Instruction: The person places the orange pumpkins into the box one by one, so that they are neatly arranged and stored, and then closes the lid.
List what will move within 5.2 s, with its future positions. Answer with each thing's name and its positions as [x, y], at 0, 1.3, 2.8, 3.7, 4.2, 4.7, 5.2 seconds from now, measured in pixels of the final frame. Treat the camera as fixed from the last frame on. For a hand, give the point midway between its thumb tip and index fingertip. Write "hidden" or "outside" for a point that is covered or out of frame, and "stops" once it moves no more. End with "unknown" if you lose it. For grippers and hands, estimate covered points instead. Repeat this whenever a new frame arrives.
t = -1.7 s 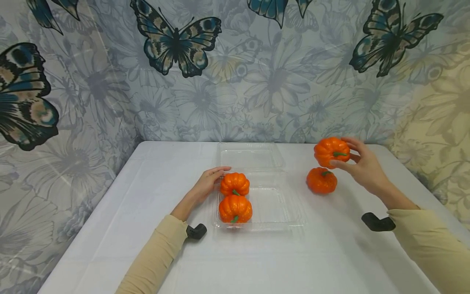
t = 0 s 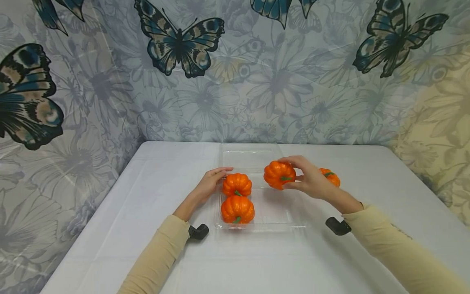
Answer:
orange pumpkin: [280, 175] [268, 185] stops
right hand: [288, 175] [276, 184] stops

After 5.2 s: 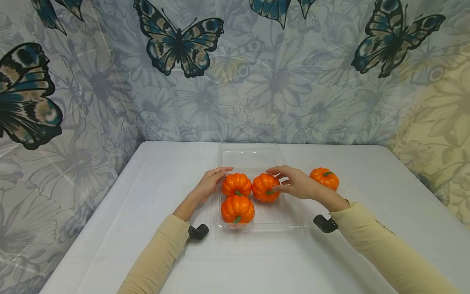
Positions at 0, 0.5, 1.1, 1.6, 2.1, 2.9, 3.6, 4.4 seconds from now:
right hand: [276, 181] [276, 183] [276, 181] [287, 163] [319, 150] [354, 159] [340, 174] [333, 177]

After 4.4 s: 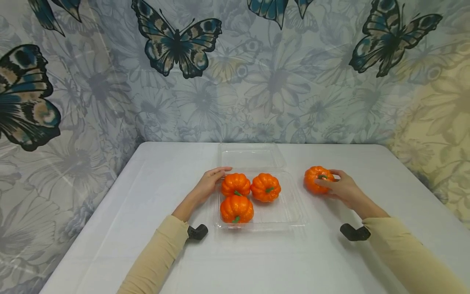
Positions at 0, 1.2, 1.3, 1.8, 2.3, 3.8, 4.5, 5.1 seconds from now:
orange pumpkin: [319, 180] [310, 174] [309, 175] [297, 181] [286, 190] [271, 208] stops
right hand: [332, 176] [321, 172] [320, 173] [308, 182] [296, 191] [278, 208] [278, 206] [285, 178]

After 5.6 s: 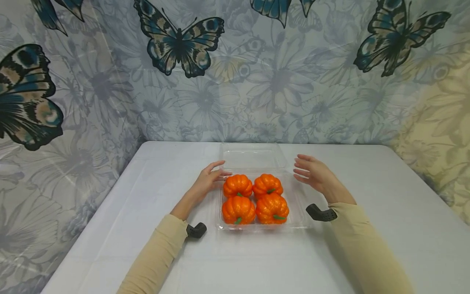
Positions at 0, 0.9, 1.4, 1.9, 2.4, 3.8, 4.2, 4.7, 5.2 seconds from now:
orange pumpkin: [268, 185] [268, 185] [268, 185] [268, 185] [268, 185] [265, 182] [265, 175] [267, 170] [267, 171]
orange pumpkin: [272, 209] [272, 209] [272, 209] [272, 209] [272, 209] [268, 205] [268, 196] [269, 191] [270, 192]
clear plastic box with hinged lid: [260, 194] [258, 192] [259, 185] [259, 185] [260, 194] [259, 193] [259, 185] [260, 179] [261, 179]
left hand: [230, 166] [226, 167] [226, 167] [224, 167] [225, 167] [224, 163] [222, 166] [226, 182] [227, 193]
right hand: [305, 157] [294, 168] [295, 167] [296, 169] [295, 171] [297, 173] [298, 166] [302, 163] [302, 163]

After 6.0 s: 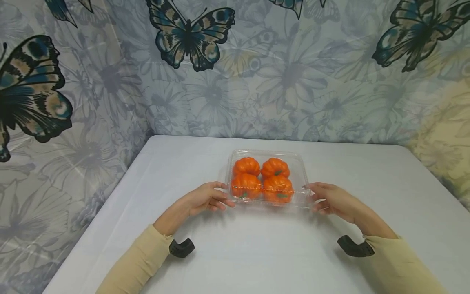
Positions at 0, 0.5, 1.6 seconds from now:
right hand: [313, 187] [316, 196] [316, 197]

